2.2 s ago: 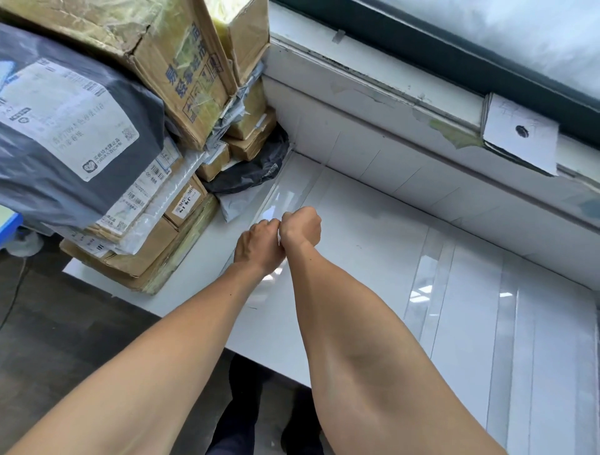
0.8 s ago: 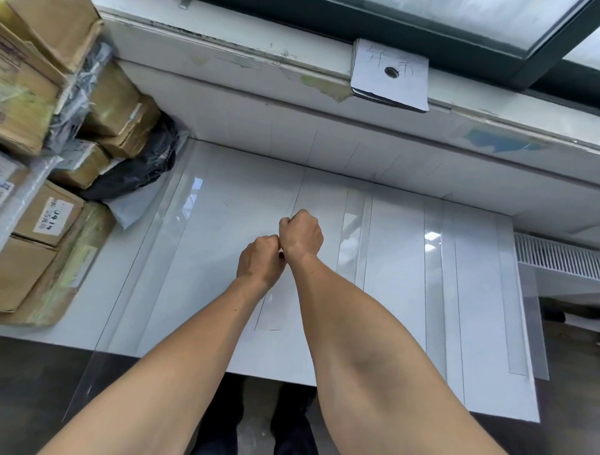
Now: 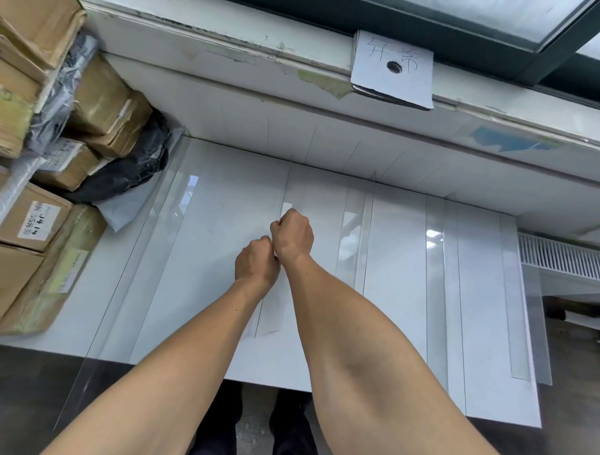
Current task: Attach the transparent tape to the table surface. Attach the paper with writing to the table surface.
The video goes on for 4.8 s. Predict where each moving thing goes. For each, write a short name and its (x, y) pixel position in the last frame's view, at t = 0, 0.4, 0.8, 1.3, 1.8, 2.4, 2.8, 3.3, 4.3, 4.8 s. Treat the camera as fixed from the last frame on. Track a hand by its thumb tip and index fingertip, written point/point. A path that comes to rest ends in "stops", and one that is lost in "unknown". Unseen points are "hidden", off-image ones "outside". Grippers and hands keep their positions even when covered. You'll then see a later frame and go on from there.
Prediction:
left hand: (268, 252)/(267, 256) (261, 250)/(260, 255) (263, 250)/(264, 254) (268, 249)/(269, 253) (266, 249)/(266, 252) (261, 245)/(262, 249) (265, 243)/(261, 238) (283, 204)/(262, 181) (329, 162)/(301, 167) (373, 70)/(338, 79)
right hand: (284, 224)/(284, 229) (280, 223)/(280, 226) (283, 221)/(283, 224) (287, 222)/(287, 223) (283, 221)/(283, 223) (276, 215)/(281, 222) (287, 214)/(291, 225) (348, 207)/(362, 203) (373, 165)/(384, 178) (414, 92)/(419, 112)

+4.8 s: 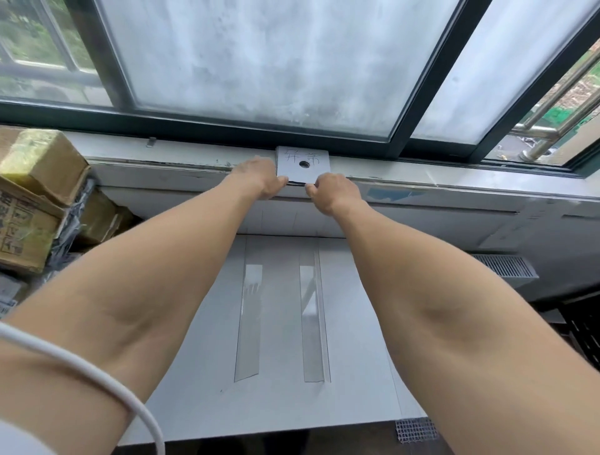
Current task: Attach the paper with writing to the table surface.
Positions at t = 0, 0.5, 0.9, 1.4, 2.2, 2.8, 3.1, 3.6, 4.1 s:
white paper card marked 异常: (304, 165) (305, 166) (304, 165) (299, 150) (193, 216) (204, 246) stops
left hand: (284, 176)/(266, 182) (293, 162)/(284, 161) (293, 164)/(284, 159) (279, 149)/(272, 145) (159, 209)/(153, 211) (179, 237)/(177, 242) (184, 244)/(179, 250) (189, 246)/(186, 250) (195, 219)/(193, 225)
right hand: (313, 183)/(321, 192) (334, 173)/(331, 166) (323, 164)/(330, 153) (319, 145)/(326, 141) (229, 202)/(228, 198) (230, 239)/(232, 239) (228, 247)/(231, 248) (222, 245)/(228, 246) (228, 225)/(232, 227)

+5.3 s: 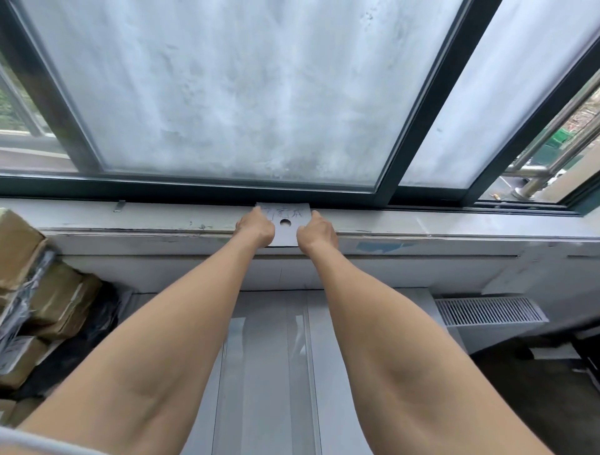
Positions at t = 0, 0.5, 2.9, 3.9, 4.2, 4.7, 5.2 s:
white paper card marked 已完成: (285, 224) (284, 224) (267, 311) stops
left hand: (259, 223)/(254, 207) (259, 223)/(254, 207) (248, 301)/(246, 307) (242, 271)/(245, 283) (227, 234)/(223, 238) (259, 218)/(257, 213) (262, 216)/(260, 216)
right hand: (307, 226)/(315, 213) (303, 225)/(318, 215) (285, 291)/(288, 306) (277, 269)/(281, 282) (260, 242)/(267, 261) (303, 219)/(310, 219) (305, 217)/(313, 218)

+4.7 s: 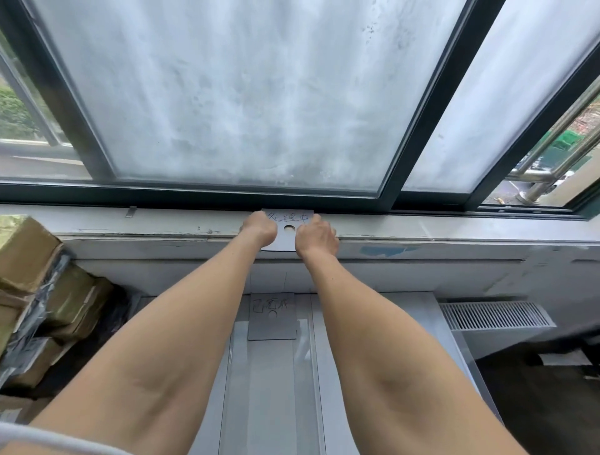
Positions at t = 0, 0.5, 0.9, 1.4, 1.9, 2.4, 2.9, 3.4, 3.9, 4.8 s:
white paper card marked 处理中: (288, 230) (287, 227) (302, 222) (362, 250) (361, 295) (340, 311) (337, 311) (336, 313) (328, 316) (328, 316)
left hand: (264, 223)/(263, 218) (267, 221)/(265, 221) (276, 216)/(277, 220) (338, 239)/(335, 243) (343, 284)/(339, 288) (332, 300)/(325, 306) (328, 301)/(324, 304) (330, 303)/(324, 304) (326, 291)/(320, 293) (244, 224)/(247, 224)
right hand: (307, 224)/(314, 223) (309, 222)/(317, 223) (333, 220)/(339, 216) (405, 247)/(403, 249) (406, 286)/(402, 289) (375, 303)/(373, 308) (367, 303)/(366, 309) (364, 304)/(364, 311) (365, 293)/(365, 298) (318, 230)/(321, 229)

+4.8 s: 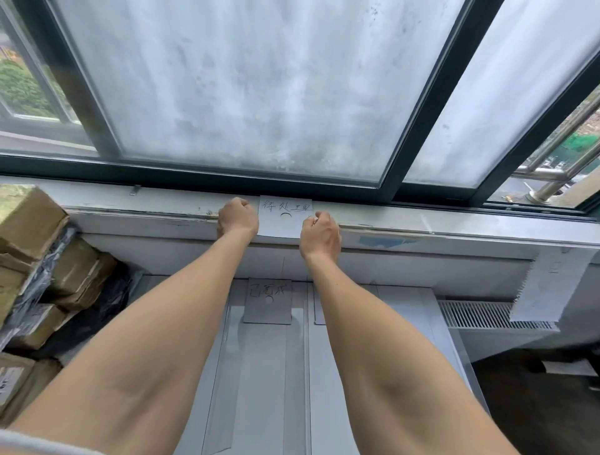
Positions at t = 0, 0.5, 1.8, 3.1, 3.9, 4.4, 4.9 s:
white paper card marked 待处理: (285, 217) (285, 213) (359, 255) (415, 302) (405, 305) stops
left hand: (241, 206)/(245, 206) (265, 207)/(259, 206) (339, 237)/(329, 245) (409, 291)/(400, 296) (404, 299)/(401, 304) (407, 285)/(403, 291) (368, 271)/(355, 273)
right hand: (314, 215)/(318, 214) (299, 210)/(310, 206) (405, 244)/(391, 256) (454, 291)/(441, 300) (432, 292)/(423, 302) (436, 287)/(427, 296) (407, 273)/(401, 286)

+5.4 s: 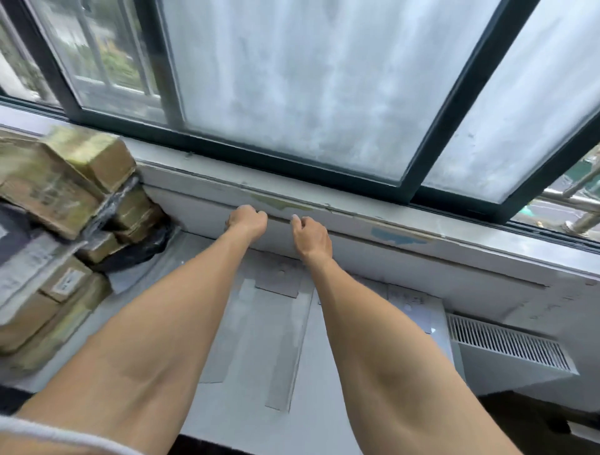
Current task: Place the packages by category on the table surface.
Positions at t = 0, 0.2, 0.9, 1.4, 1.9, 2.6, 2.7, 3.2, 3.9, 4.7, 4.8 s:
dark gray plastic mailer package: (11, 233) (11, 233) (11, 233) (11, 233) outside outside outside outside (124, 241) (156, 195) (161, 196)
left hand: (257, 215)/(254, 221) (176, 191)/(174, 200) outside outside outside outside outside outside (50, 192)/(84, 219) (67, 161)/(91, 177) (73, 163)/(94, 179)
right hand: (297, 215)/(298, 230) (222, 190)/(231, 206) outside outside outside/(21, 220) outside outside outside (70, 195)/(86, 190) (156, 186)/(172, 197) (159, 187)/(165, 201)

